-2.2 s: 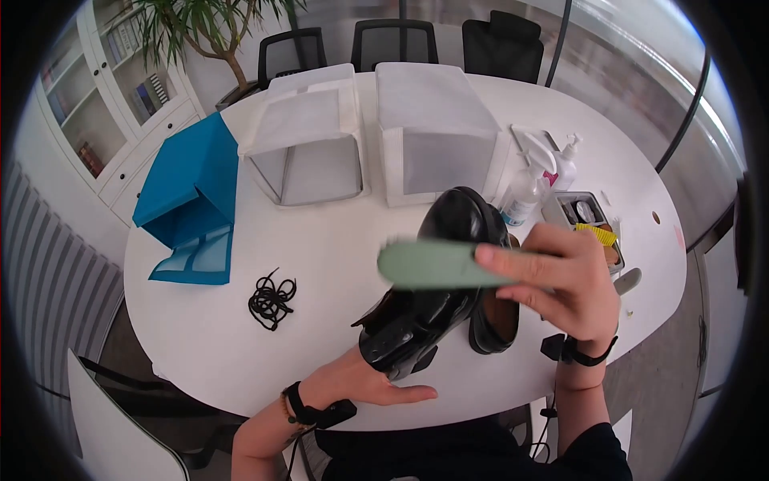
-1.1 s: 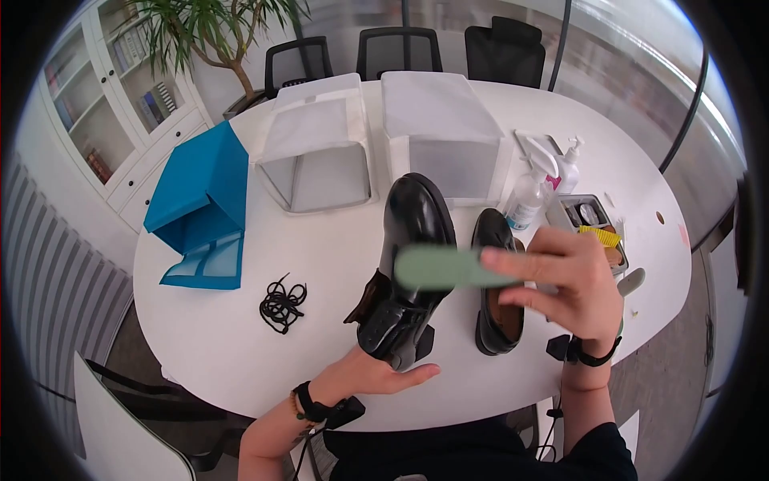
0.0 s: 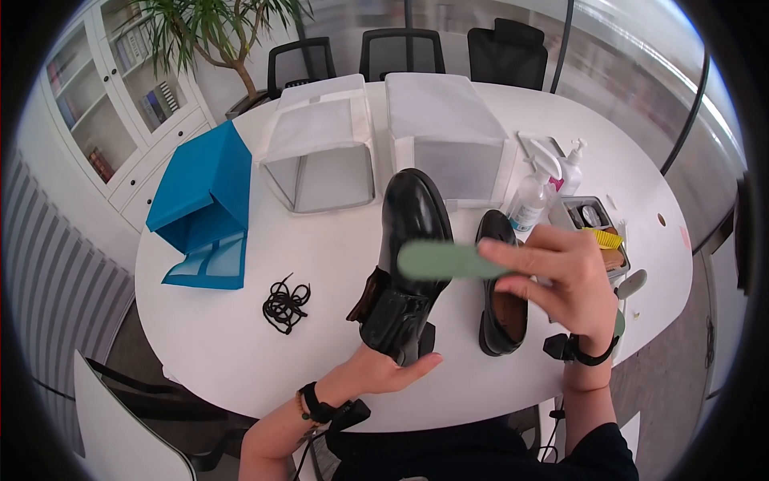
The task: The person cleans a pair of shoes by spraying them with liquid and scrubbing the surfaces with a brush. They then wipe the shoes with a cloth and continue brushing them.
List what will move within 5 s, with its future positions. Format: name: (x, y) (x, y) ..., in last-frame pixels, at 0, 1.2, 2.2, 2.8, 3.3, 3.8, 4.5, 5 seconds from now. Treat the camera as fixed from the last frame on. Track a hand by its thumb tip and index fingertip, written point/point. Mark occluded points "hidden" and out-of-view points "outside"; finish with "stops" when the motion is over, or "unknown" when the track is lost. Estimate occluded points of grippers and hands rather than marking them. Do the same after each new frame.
black leather lace-up shoe: (405, 271) (421, 269) (423, 280) (419, 277) (387, 261) (371, 248) (373, 255) (373, 255)
green long-handled shoe brush: (471, 260) (465, 293) (486, 233) (478, 234) (419, 307) (414, 281) (460, 274) (447, 301)
left hand: (436, 361)/(429, 320) (431, 353)/(431, 334) (434, 358)/(431, 347) (432, 350)/(431, 331) (408, 340)/(411, 309) (414, 338)/(413, 314) (401, 349)/(408, 329) (397, 356)/(410, 332)
right hand: (506, 286)/(489, 244) (511, 302)/(488, 270) (526, 268)/(515, 220) (507, 277)/(490, 230) (465, 315)/(435, 279) (458, 313)/(435, 271) (492, 306)/(486, 255) (484, 318)/(481, 273)

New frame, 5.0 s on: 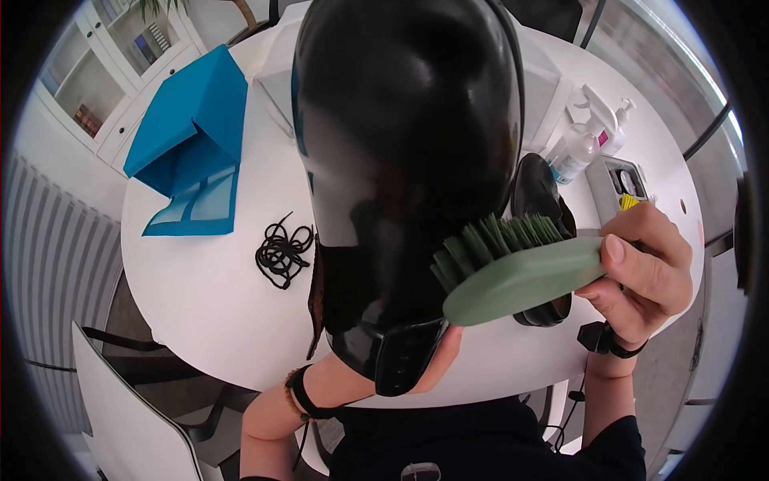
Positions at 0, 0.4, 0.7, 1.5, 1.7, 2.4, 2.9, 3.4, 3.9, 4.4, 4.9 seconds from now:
black leather lace-up shoe: (402, 192) (409, 197) (409, 198) (417, 199) (420, 201) (435, 206) (439, 208) (450, 208) hidden hidden hidden
green long-handled shoe brush: (529, 274) (525, 286) (520, 288) (516, 295) (507, 311) (531, 313) (540, 307) (538, 317) (536, 320) (537, 327) (545, 335)
left hand: (427, 330)/(447, 299) (419, 338)/(438, 315) (419, 328)/(444, 308) (417, 324)/(440, 306) (414, 331)/(438, 315) (430, 350)/(455, 327) (432, 344)/(451, 324) (428, 360)/(451, 346) unknown
right hand: (573, 303)/(590, 242) (574, 306)/(585, 253) (571, 311)/(580, 252) (563, 307)/(574, 262) (555, 303)/(565, 268) (567, 329)/(553, 257) (586, 327)/(567, 249) (581, 337)/(566, 260) (577, 339)/(572, 262) (584, 344)/(574, 276) (596, 337)/(579, 274)

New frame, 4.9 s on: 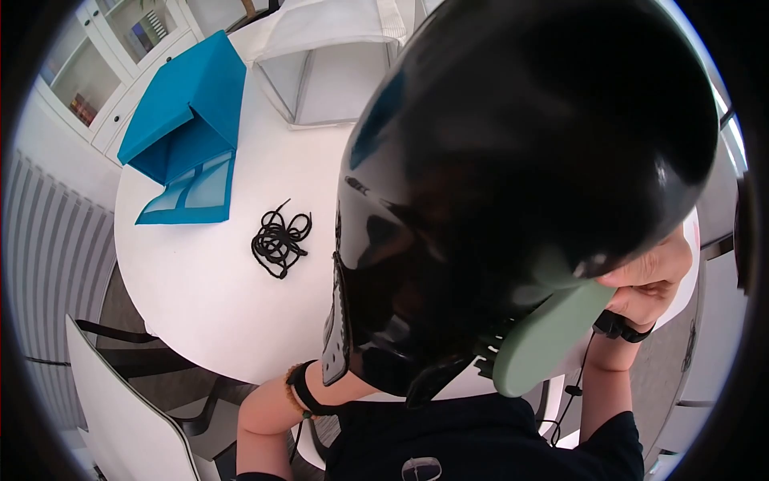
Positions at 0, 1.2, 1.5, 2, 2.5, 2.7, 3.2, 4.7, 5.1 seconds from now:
black leather lace-up shoe: hidden hidden hidden (499, 203) (499, 211) (498, 210) (497, 221) (413, 237) (406, 238)
green long-handled shoe brush: (556, 327) (554, 337) (550, 338) (553, 334) (553, 334) (555, 335) (561, 328) (484, 302) (483, 342)
right hand: (606, 330)/(592, 265) (599, 318)/(597, 288) (607, 311)/(597, 293) (605, 313)/(598, 289) (603, 314)/(602, 289) (606, 317)/(604, 292) (604, 319)/(599, 277) (539, 301)/(522, 279) (537, 327)/(515, 327)

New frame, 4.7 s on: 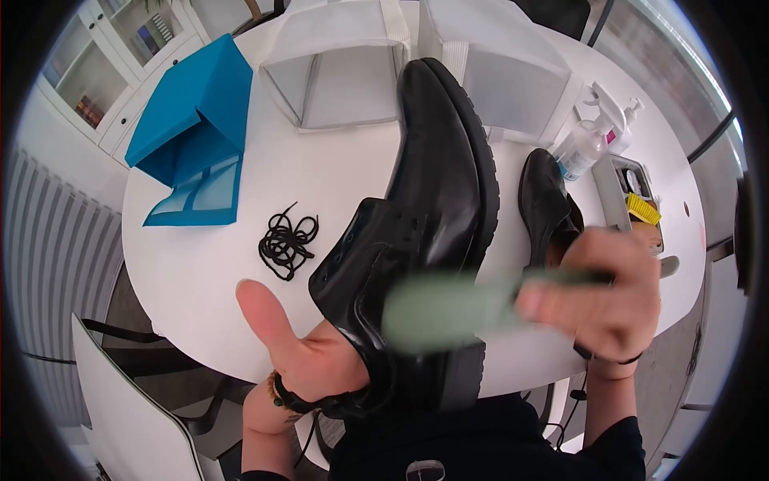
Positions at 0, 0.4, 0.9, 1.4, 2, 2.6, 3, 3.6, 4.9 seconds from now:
black leather lace-up shoe: (418, 240) (411, 242) (408, 241) (411, 239) (405, 236) (399, 233) (376, 232) (370, 239) (369, 236)
green long-handled shoe brush: (487, 305) (485, 345) (499, 388) (498, 383) (517, 361) (487, 383) (457, 383) (449, 370) (457, 371)
left hand: (229, 275)/(358, 217) (226, 271)/(349, 219) (229, 303)/(269, 245) (221, 266)/(320, 170) unknown
right hand: (542, 305)/(524, 283) (540, 330)/(517, 330) (546, 377)/(521, 378) (542, 395)/(524, 383) (567, 372)/(554, 348) (534, 398)/(517, 383) (513, 385)/(488, 384) (494, 379)/(468, 366) (501, 356)/(473, 358)

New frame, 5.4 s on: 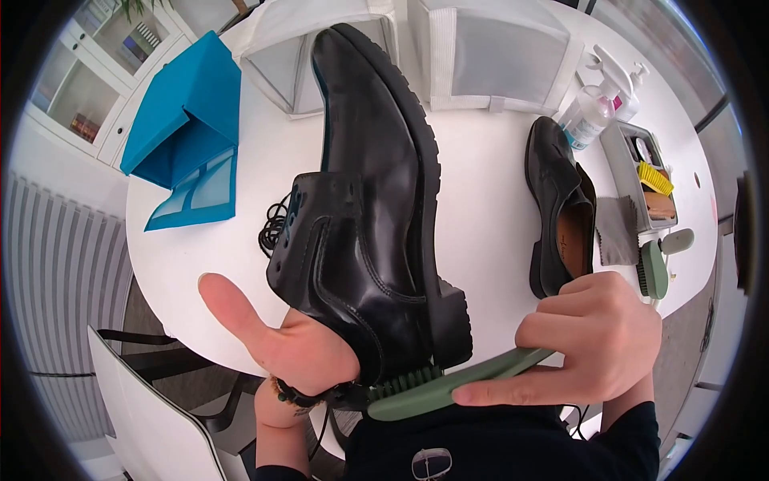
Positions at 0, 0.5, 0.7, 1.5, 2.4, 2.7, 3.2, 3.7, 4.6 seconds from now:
black leather lace-up shoe: (365, 219) (388, 205) (399, 201) (428, 188) (483, 217) (489, 209) (430, 191) (365, 203) (369, 231)
green long-handled shoe brush: (459, 384) (470, 286) (484, 281) (494, 214) (604, 79) (676, 107) (600, 110) (457, 229) (522, 160)
left hand: (184, 293)/(303, 185) (197, 285)/(340, 197) (220, 276)/(344, 205) (464, 289)/(465, 246) (475, 329)/(481, 288) (476, 353)/(481, 296) (372, 257)/(402, 199) (438, 293)/(437, 236) (432, 284)/(430, 240)
right hand: (507, 372)/(474, 377) (526, 311)/(499, 288) (552, 298)/(539, 249) (578, 256)/(555, 199) (626, 191)/(609, 151) (634, 199)/(626, 158) (609, 209)/(612, 107) (539, 266)/(519, 189) (551, 268)/(549, 181)

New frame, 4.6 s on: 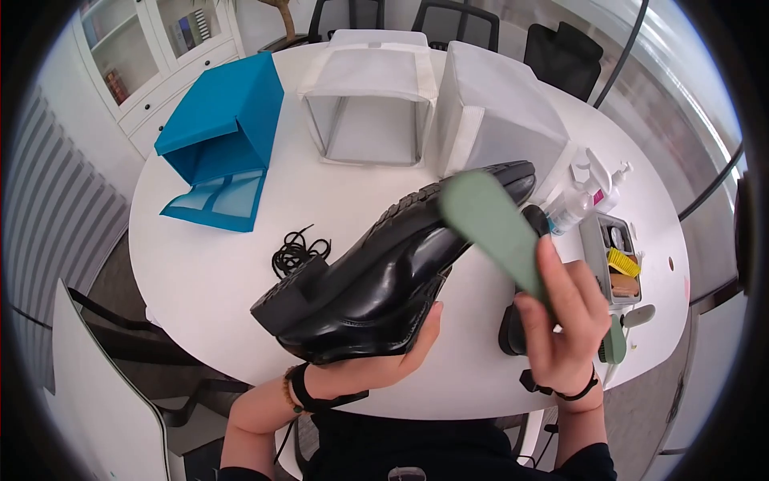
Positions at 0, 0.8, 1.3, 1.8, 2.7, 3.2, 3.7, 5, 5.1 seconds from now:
black leather lace-up shoe: (384, 271) (382, 264) (384, 280) (377, 255) (436, 226) (438, 228) (430, 226) (431, 237) (432, 236)
green long-handled shoe brush: (507, 238) (390, 334) (433, 279) (405, 336) (575, 203) (517, 246) (447, 306) (491, 304) (480, 305)
left hand: (425, 319)/(429, 286) (407, 301)/(412, 281) (405, 312)/(403, 294) (416, 316)/(416, 290) (401, 325)/(411, 252) (368, 326)/(398, 253) (283, 304)/(384, 263) (299, 358)/(336, 345) (298, 359)/(341, 330)
right hand: (517, 313)/(521, 252) (448, 363)/(415, 331) (461, 332)/(447, 285) (468, 344)/(452, 307) (566, 268)/(594, 214) (542, 294)/(554, 249) (511, 324)/(500, 289) (526, 339)/(535, 287) (526, 338)/(536, 284)

